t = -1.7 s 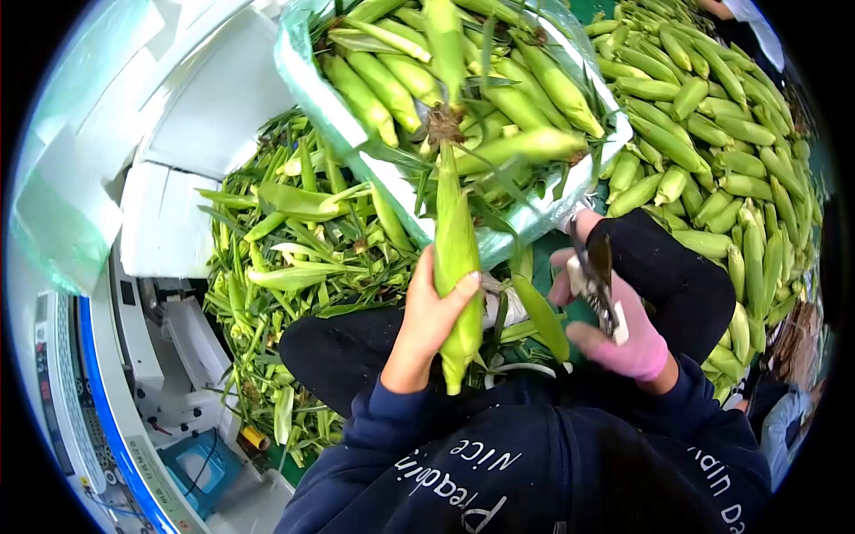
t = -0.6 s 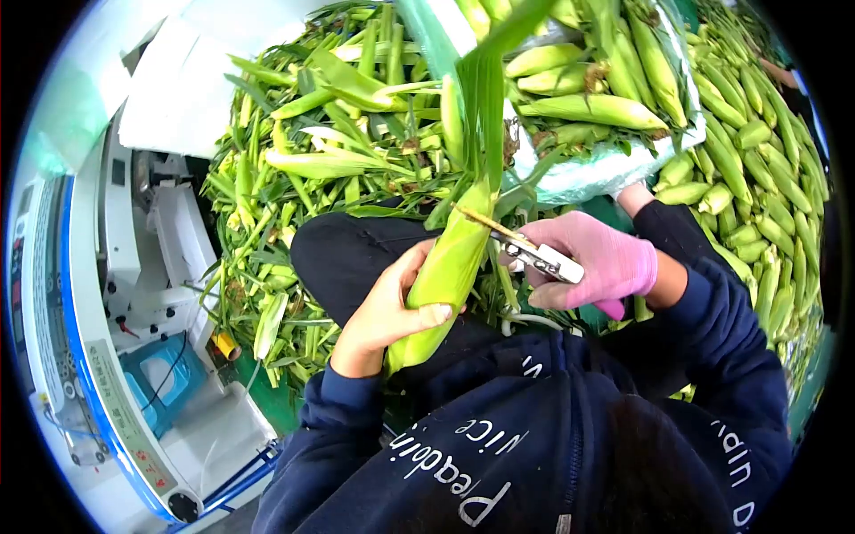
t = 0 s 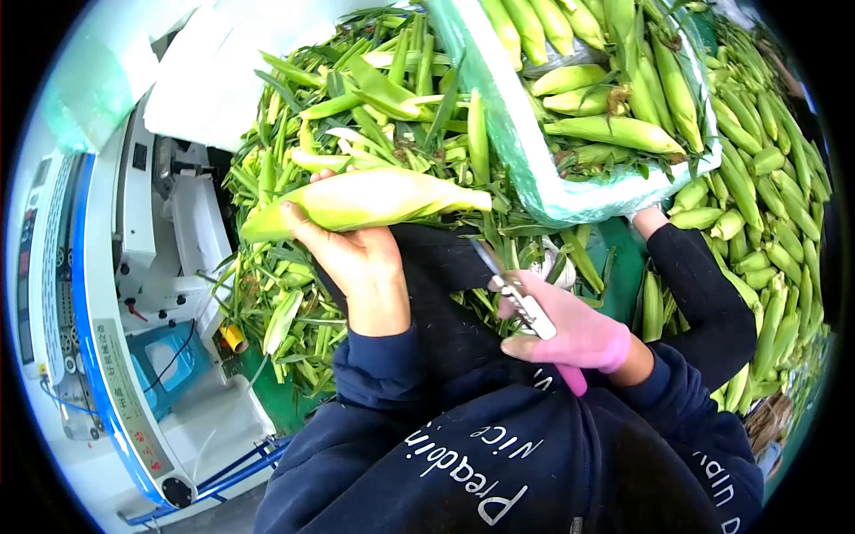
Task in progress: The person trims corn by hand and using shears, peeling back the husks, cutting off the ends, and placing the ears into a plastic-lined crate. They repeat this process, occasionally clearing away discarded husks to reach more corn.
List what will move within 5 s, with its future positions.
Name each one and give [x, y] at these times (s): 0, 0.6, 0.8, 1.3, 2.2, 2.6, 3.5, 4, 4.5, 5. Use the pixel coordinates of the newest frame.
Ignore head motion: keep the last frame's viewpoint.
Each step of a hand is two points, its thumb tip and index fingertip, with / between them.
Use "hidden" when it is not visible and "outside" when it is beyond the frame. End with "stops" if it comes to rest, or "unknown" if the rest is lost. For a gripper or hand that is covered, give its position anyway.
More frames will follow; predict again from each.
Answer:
pink-handled pruning shears: [526, 310] [530, 230] [537, 237] [519, 392] [495, 230] [591, 256] [613, 260] [699, 267] [801, 362] [685, 205]
ear of corn in green husk: [367, 200] [458, 196] [459, 199] [448, 290] [434, 322] [504, 273] [579, 264] [650, 260] hidden hidden
ear of corn in green husk: [615, 132] [615, 132] [615, 132] [615, 132] [615, 132] [615, 132] [615, 132] [615, 132] [634, 131] [580, 179]
left hand: [281, 208]/[311, 176] [386, 204]/[420, 182] [386, 202]/[421, 181] [421, 220]/[495, 253] [395, 293]/[441, 279] [533, 312]/[480, 239] [571, 288]/[553, 253] [626, 227]/[624, 213] [636, 147]/[640, 109] [606, 239]/[585, 162]
right hand: [511, 350]/[497, 292] [520, 244]/[537, 189] [530, 251]/[540, 207] [529, 401]/[511, 382] [485, 255]/[480, 236] [574, 316]/[557, 292] [596, 279]/[594, 246] [692, 273]/[677, 246] [802, 345]/[801, 339] [673, 247]/[691, 182]

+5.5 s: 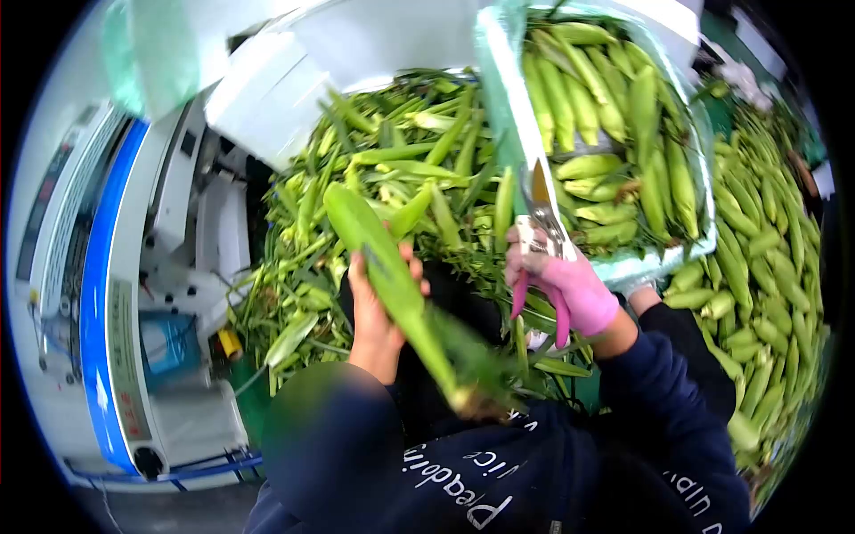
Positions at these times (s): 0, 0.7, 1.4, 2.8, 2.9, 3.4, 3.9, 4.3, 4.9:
pink-handled pruning shears: [545, 238] [487, 292] [494, 306] [708, 336] [712, 337] [772, 441] [724, 366] [683, 325] [554, 303]
ear of corn in green husk: [385, 274] [412, 264] [413, 269] [656, 331] [661, 331] hidden hidden hidden hidden
ear of corn in green husk: [681, 184] [681, 184] [681, 184] [681, 184] [681, 184] [681, 184] [691, 196] [561, 290] [508, 269]
left hand: [351, 254]/[394, 235] [401, 264]/[393, 240] [394, 258]/[413, 248] [657, 280]/[662, 300] [661, 281]/[669, 297] [683, 207]/[681, 188] [698, 210]/[673, 187] [551, 220]/[601, 233] [518, 299]/[497, 258]
right hand: [525, 264]/[511, 248] [466, 316]/[480, 270] [487, 334]/[496, 312] [700, 342]/[695, 322] [706, 346]/[700, 322] [775, 427]/[773, 425] [708, 366]/[722, 345] [654, 346]/[669, 310] [549, 335]/[552, 288]

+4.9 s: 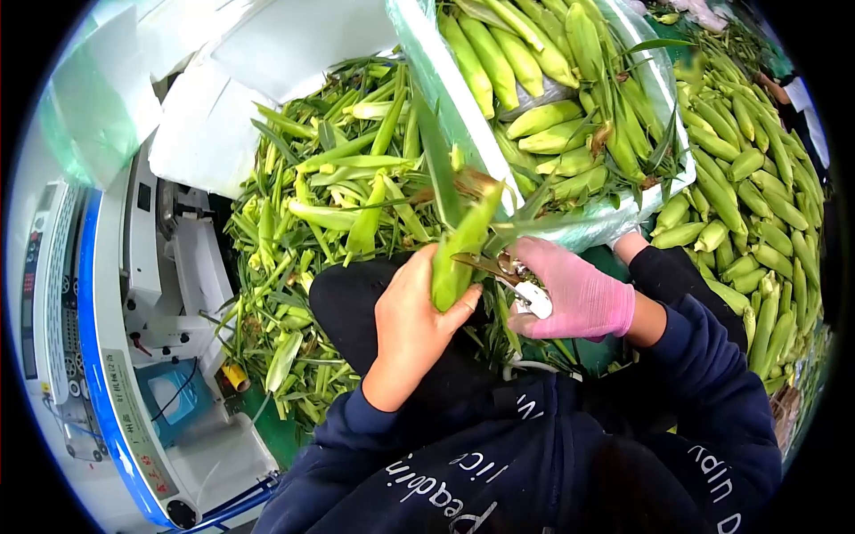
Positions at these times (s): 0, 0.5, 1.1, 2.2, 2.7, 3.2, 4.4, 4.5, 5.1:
pink-handled pruning shears: [516, 284] [518, 304] [507, 293] [424, 167] [535, 273] [611, 285] [744, 302] [776, 324] [727, 311]
ear of corn in green husk: [458, 256] [426, 301] [388, 235] [359, 369] [454, 317] [559, 301] [688, 295] [731, 286] hidden
ear of corn in green husk: [637, 147] [637, 147] [637, 147] [637, 147] [637, 147] [637, 147] [637, 147] [637, 147] [608, 136]
left hand: [475, 287]/[441, 248] [455, 324]/[426, 277] [308, 243]/[329, 223] [316, 322]/[384, 301] [489, 359]/[422, 237] [562, 302]/[537, 237] [640, 218]/[639, 210] [587, 137]/[584, 131] [614, 97]/[597, 98]
right hand: [516, 321]/[511, 267] [517, 352]/[523, 339] [488, 315]/[510, 261] [402, 212]/[394, 203] [510, 314]/[503, 305] [596, 310]/[587, 293] [734, 299]/[727, 276] [771, 319]/[767, 302] [724, 307]/[716, 291]

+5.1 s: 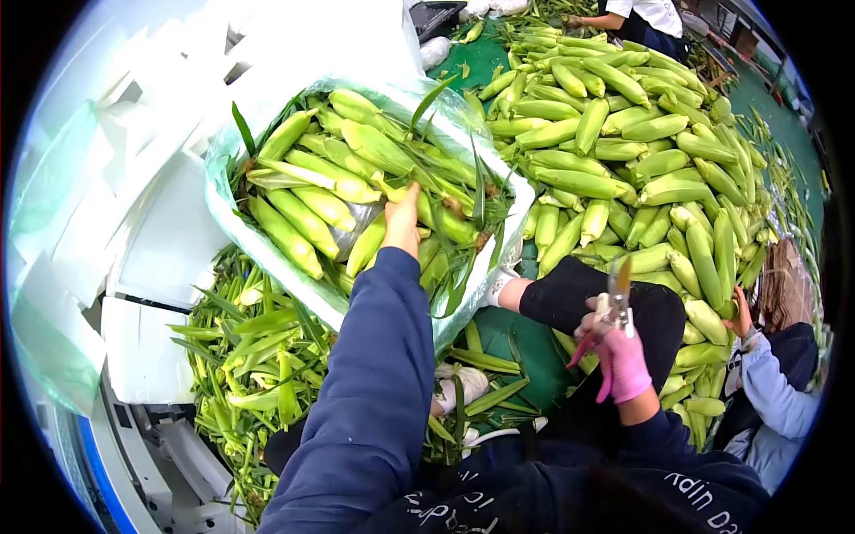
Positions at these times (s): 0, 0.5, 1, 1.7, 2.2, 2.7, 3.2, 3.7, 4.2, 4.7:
pink-handled pruning shears: [612, 314] [479, 362] [391, 410] [300, 378] [348, 465] [334, 429] [331, 430] [383, 401] [458, 397] [555, 364]
ear of corn in green husk: [434, 216] [295, 360] [362, 441] [287, 451] [244, 459] [274, 447] [298, 444] [342, 424] [436, 412] [487, 404]
left hand: [415, 183]/[407, 189] [271, 366]/[303, 314] [375, 461]/[376, 434] [238, 457]/[258, 433] [244, 453]/[225, 455] [261, 458]/[256, 443] [273, 452]/[283, 432] [315, 427]/[336, 403] [435, 415]/[420, 427] [422, 393]/[443, 397]
right hand: [599, 319]/[593, 300] [469, 406]/[457, 347] [418, 426]/[392, 392] [289, 402]/[289, 382] [354, 495]/[342, 472] [338, 457]/[334, 442] [336, 457]/[337, 443] [365, 429]/[364, 414] [448, 419]/[439, 396] [544, 391]/[522, 362]

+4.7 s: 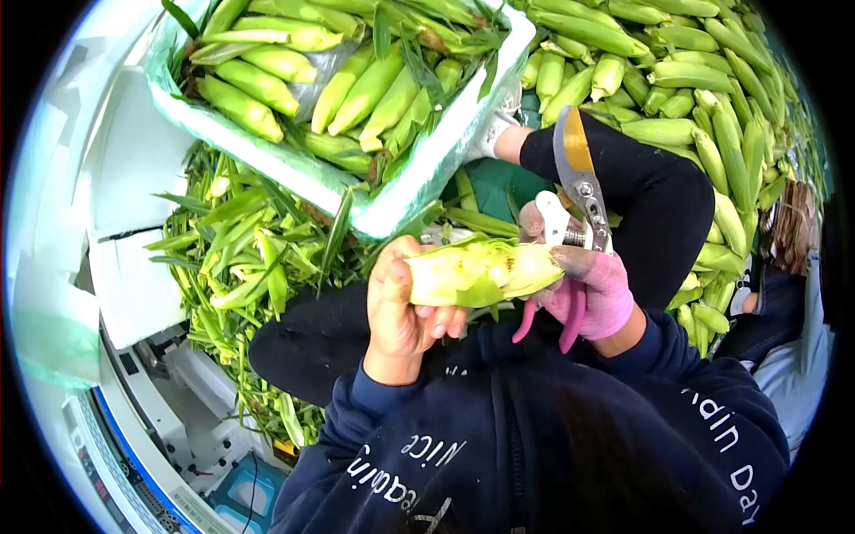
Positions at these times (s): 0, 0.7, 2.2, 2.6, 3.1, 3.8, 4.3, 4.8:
pink-handled pruning shears: [577, 220] [786, 183] [302, 315] [288, 330] [295, 300] [351, 303] [356, 304] [410, 287]
ear of corn in green husk: hidden outside [287, 387] [252, 344] [298, 332] [314, 363] [299, 382] [377, 333]
left hand: [384, 257]/[418, 264] [353, 50]/[356, 45] [275, 408]/[322, 371] [231, 370]/[249, 335] [312, 351]/[260, 311] [282, 341]/[341, 336] [276, 394]/[322, 343] [413, 356]/[385, 300]
right hand: [562, 259]/[530, 214] [791, 174]/[785, 163] [320, 350]/[313, 334] [288, 367]/[274, 320] [296, 323]/[300, 328] [377, 331]/[327, 297] [366, 340]/[359, 326] [395, 335]/[386, 296]

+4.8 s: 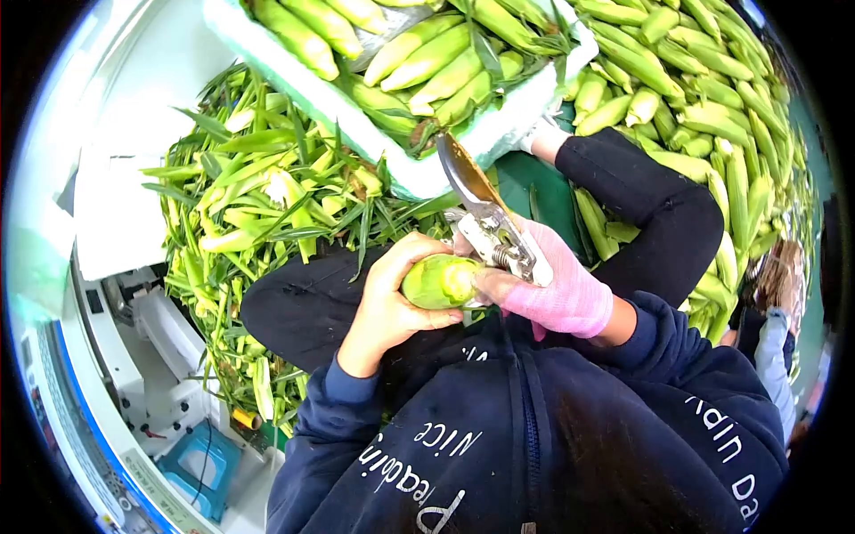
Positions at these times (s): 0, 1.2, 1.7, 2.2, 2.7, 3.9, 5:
pink-handled pruning shears: [497, 234] [783, 223] [639, 202] [499, 185] [336, 268] [331, 289] [384, 233]
ear of corn in green husk: [442, 282] [768, 185] hidden hidden hidden hidden hidden
ear of corn in green husk: hidden [484, 18] [502, 48] [412, 200] [235, 329] [248, 311] [327, 271]
left hand: [465, 317]/[448, 251] [454, 23]/[449, 20] [494, 43]/[518, 58] [424, 248]/[382, 194] [202, 341]/[217, 273] [239, 319]/[232, 294] [290, 279]/[323, 244]
right hand: [473, 282]/[463, 242] [776, 212]/[768, 203] [624, 221]/[615, 184] [504, 220]/[498, 170] [338, 303]/[319, 292] [323, 323]/[326, 289] [361, 275]/[354, 248]

